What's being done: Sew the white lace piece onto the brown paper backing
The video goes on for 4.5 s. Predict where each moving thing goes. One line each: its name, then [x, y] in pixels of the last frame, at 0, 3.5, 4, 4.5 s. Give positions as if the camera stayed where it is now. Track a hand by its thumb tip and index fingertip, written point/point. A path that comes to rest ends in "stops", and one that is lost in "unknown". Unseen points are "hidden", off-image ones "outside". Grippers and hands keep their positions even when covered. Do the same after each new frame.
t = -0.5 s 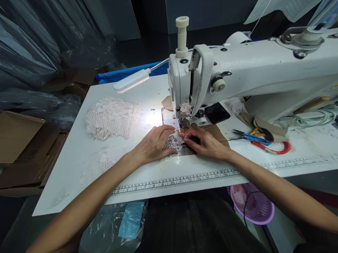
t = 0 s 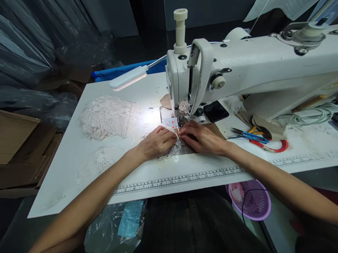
white patterned lace piece: [173, 143] [160, 146] [173, 143] [173, 141]
right hand: [184, 139]/[179, 138] [190, 139]/[180, 135] [191, 139]/[179, 136] [187, 143]/[176, 140]

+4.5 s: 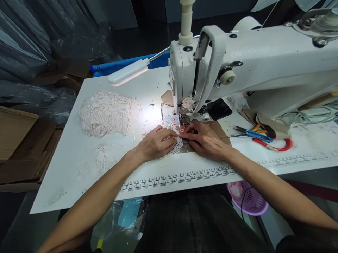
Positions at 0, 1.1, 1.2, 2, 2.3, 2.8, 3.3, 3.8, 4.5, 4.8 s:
white patterned lace piece: [174, 139] [171, 140] [172, 141] [164, 142] [163, 145] [158, 148] [174, 140] stops
sheer white lace piece: [102, 160] [102, 160] [102, 160] [102, 160] [109, 170] [131, 167] [168, 159] stops
left hand: [175, 142]/[176, 144] [168, 133]/[169, 131] [170, 136]/[172, 135] [126, 122]/[129, 117] [107, 156]/[108, 149] [138, 153]/[137, 154] [182, 137]/[175, 127] [177, 136]/[175, 134] stops
right hand: [189, 141]/[178, 138] [188, 145]/[178, 143] [189, 145]/[178, 143] [180, 148]/[177, 145] [181, 147]/[177, 144] [173, 136]/[173, 138] [179, 134]/[178, 132] [176, 143]/[176, 134] [175, 143]/[175, 134] [176, 139]/[175, 135]

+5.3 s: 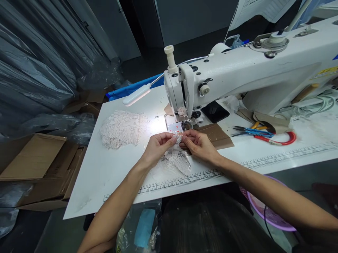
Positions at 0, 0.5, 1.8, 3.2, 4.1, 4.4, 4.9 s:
white patterned lace piece: [176, 145] [176, 145] [175, 144] [173, 145] [179, 141] [174, 140] [176, 138]
sheer white lace piece: [175, 162] [174, 163] [175, 164] [171, 168] [136, 165] stops
left hand: [180, 140]/[178, 141] [179, 140]/[178, 141] [180, 146]/[173, 130] [151, 159]/[155, 159] [184, 145]/[184, 135] [183, 143]/[187, 138] [181, 143]/[182, 145]
right hand: [180, 138]/[180, 140] [180, 136]/[181, 137] [181, 136]/[183, 139] [197, 147]/[195, 144] [191, 140]/[190, 140] [188, 143]/[187, 143] [190, 140]/[184, 137]

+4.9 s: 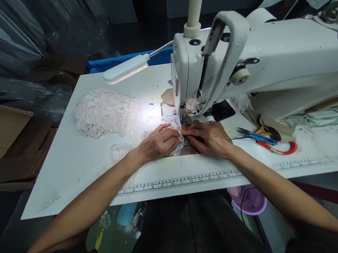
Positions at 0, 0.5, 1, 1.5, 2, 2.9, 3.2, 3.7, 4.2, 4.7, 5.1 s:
left hand: [177, 141]/[179, 144] [177, 142]/[181, 143] [176, 142]/[180, 144] [175, 137]/[175, 139] [176, 142]/[180, 135] [178, 142]/[181, 134] [177, 137]/[181, 130] stops
right hand: [189, 139]/[181, 134] [190, 141]/[180, 136] [190, 147]/[181, 143] [191, 147]/[181, 143] [191, 147]/[181, 144] [191, 146]/[182, 143] [189, 142]/[182, 138] [190, 141]/[182, 136] stops

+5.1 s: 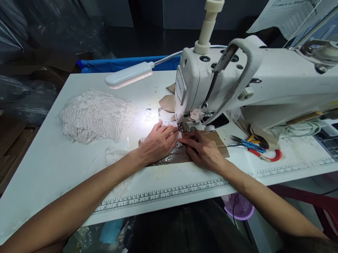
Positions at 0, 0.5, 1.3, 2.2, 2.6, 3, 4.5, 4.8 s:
white patterned lace piece: [170, 136] [170, 134] [173, 136] [174, 131] [171, 128] stops
left hand: [177, 142]/[180, 136] [178, 139]/[180, 133] [175, 131]/[173, 132] [178, 134]/[178, 134] [179, 136]/[178, 137] [179, 140]/[180, 140] [178, 143]/[179, 141] [179, 141]/[179, 139]
right hand: [188, 147]/[179, 142] [189, 146]/[180, 138] [200, 136]/[195, 139] [197, 139]/[191, 136] [198, 138]/[190, 137] [202, 135]/[196, 139] [195, 133]/[186, 130] [192, 135]/[185, 132]

